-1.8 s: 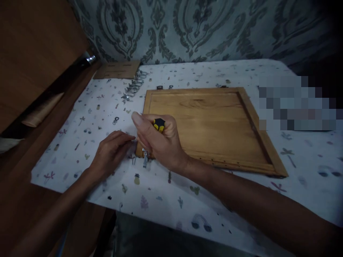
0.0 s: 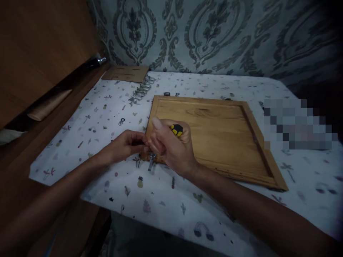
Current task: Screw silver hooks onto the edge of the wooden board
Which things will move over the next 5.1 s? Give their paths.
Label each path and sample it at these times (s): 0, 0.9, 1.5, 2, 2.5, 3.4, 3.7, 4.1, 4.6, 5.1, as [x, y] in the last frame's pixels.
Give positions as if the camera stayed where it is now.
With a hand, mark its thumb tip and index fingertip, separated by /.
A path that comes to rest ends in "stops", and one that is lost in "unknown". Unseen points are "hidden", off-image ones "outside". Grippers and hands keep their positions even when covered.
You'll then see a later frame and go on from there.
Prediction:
yellow and black screwdriver: [175, 131] [176, 131] [177, 131] [177, 131] [177, 132] [178, 130] [180, 129] [190, 125] [190, 126] [187, 127]
left hand: [151, 149]/[150, 151] [153, 151]/[151, 153] [155, 151]/[153, 149] [148, 147]/[148, 150] [151, 172]/[152, 152] stops
right hand: [151, 118]/[165, 147] [147, 119]/[166, 149] [155, 116]/[169, 148] [152, 117]/[169, 148] [156, 118]/[168, 146] [153, 117]/[170, 147] [157, 113]/[172, 144] [167, 101]/[179, 137] [168, 103]/[178, 139] [167, 106]/[175, 140]

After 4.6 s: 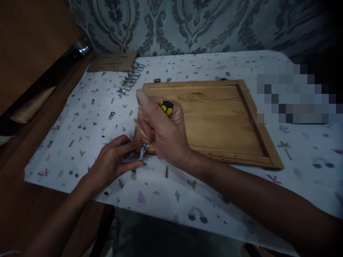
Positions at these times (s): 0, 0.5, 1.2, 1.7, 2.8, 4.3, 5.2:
yellow and black screwdriver: [166, 109] [163, 111] [134, 127] [139, 125] [144, 129] [144, 124] [137, 119]
right hand: [131, 83]/[159, 127] [130, 87]/[157, 128] [122, 106]/[121, 122] [134, 116]/[120, 106] [139, 136]/[132, 128] [132, 129]/[142, 124] [122, 126]/[131, 112]

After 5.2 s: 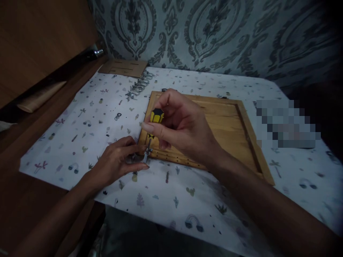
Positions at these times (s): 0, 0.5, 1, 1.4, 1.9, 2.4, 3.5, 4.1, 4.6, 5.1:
yellow and black screwdriver: [155, 123] [158, 122] [157, 121] [159, 124] [158, 125] [151, 127] [160, 123] [161, 128] [157, 127] [159, 133]
right hand: [141, 127]/[150, 116] [145, 124]/[152, 114] [145, 125]/[150, 116] [143, 128]/[163, 120] [141, 132]/[161, 128] [140, 137]/[153, 132] [145, 133]/[156, 129] [140, 139]/[165, 132] [139, 130]/[157, 130] [140, 144]/[155, 138]

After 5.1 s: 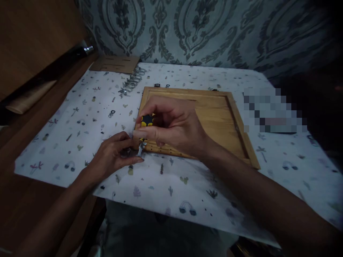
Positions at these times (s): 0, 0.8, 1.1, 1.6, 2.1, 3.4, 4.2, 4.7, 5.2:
yellow and black screwdriver: [146, 124] [147, 124] [147, 127] [157, 116] [154, 116] [139, 114] [140, 119] [142, 117] [145, 116]
right hand: [128, 135]/[143, 128] [139, 126]/[139, 118] [134, 133]/[142, 128] [149, 108]/[155, 113] [146, 108]/[153, 113] [124, 116]/[134, 113] [135, 124]/[121, 114] [130, 121]/[137, 117] [131, 119]/[141, 115]

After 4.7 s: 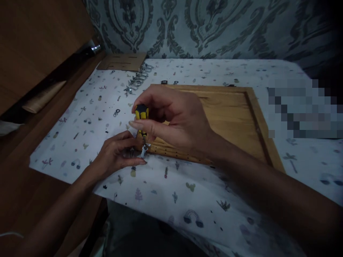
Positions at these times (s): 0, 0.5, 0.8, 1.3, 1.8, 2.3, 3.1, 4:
yellow and black screwdriver: [142, 119] [145, 118] [144, 118] [135, 123] [131, 126] [133, 130] [150, 119] [148, 124]
right hand: [128, 123]/[137, 119] [129, 121]/[141, 117] [130, 121]/[142, 117] [126, 128]/[124, 123] [125, 132]/[118, 127] [126, 140]/[128, 137] [135, 121]/[153, 123] [132, 128]/[150, 128]

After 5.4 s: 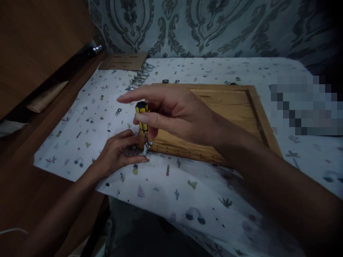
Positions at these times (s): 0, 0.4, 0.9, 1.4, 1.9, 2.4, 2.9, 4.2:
yellow and black screwdriver: [143, 116] [148, 117] [145, 119] [142, 123] [149, 115] [148, 117] [137, 123] [142, 123]
right hand: [135, 118]/[124, 110] [134, 119]/[141, 117] [132, 126]/[146, 123] [136, 131]/[137, 126] [135, 117]/[145, 117] [136, 120]/[146, 120] [130, 129]/[126, 128] [124, 129]/[137, 126]

